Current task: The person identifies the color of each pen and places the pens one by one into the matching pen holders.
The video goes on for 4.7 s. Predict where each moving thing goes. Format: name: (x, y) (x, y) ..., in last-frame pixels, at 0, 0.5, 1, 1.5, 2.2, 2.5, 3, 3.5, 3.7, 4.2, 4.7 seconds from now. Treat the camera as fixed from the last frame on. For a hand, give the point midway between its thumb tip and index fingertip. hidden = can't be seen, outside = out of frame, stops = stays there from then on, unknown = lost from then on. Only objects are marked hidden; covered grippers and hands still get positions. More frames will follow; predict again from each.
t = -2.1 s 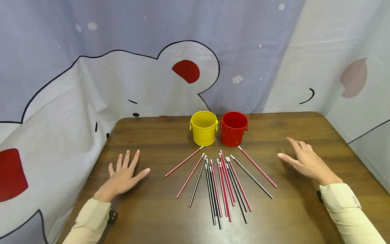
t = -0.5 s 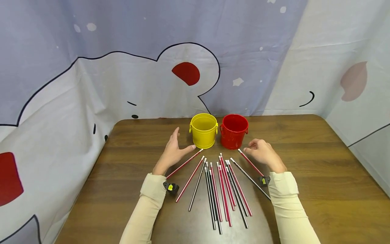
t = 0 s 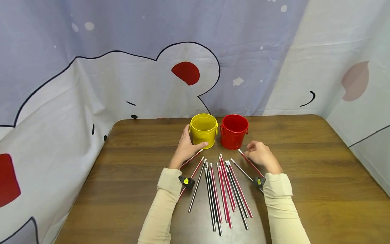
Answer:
red pencil with white eraser: (257, 169) (257, 169) (257, 170) (257, 171) (252, 168) (251, 164) (251, 159) (250, 157) (250, 156) (250, 153) (249, 149)
right hand: (245, 150) (246, 155) (245, 157) (246, 159) (245, 158) (246, 154) (245, 148) (244, 147) (245, 145) (247, 142) (248, 138)

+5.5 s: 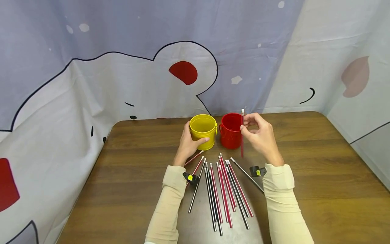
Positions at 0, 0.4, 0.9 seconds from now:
red pencil with white eraser: (243, 134) (237, 123) (228, 110)
right hand: (242, 124) (237, 114) (228, 101)

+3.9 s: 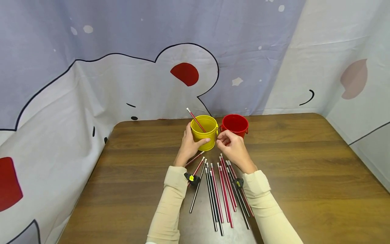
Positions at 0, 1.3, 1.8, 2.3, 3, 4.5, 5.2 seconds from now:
red pencil with white eraser: (241, 188) (241, 188) (239, 187) (240, 186) (237, 173) (231, 153) (223, 142)
right hand: (218, 140) (234, 165) (233, 167) (230, 167) (230, 150) (230, 135) (222, 125)

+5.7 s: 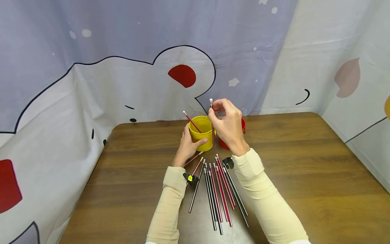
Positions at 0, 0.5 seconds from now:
red pencil with white eraser: (213, 123) (206, 110)
right hand: (210, 108) (204, 95)

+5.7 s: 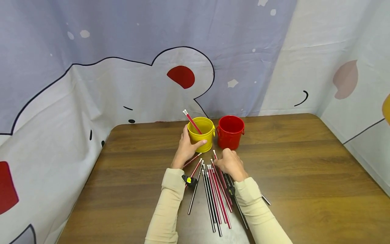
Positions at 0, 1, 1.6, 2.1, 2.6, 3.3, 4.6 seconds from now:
red pencil with white eraser: (223, 178) (220, 170) (219, 166) (218, 160) (219, 155) (215, 141) (209, 107)
right hand: (218, 163) (217, 155) (216, 149) (215, 143) (216, 141) (214, 129) (209, 96)

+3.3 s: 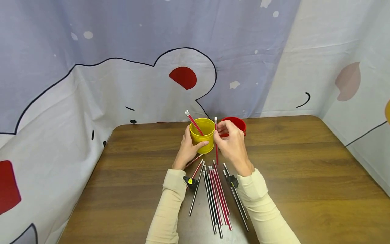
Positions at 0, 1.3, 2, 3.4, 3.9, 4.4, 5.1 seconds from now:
red pencil with white eraser: (217, 142) (211, 108) (206, 122) (199, 127) stops
right hand: (216, 130) (210, 97) (205, 111) (207, 137) (215, 151) (215, 166) (216, 169)

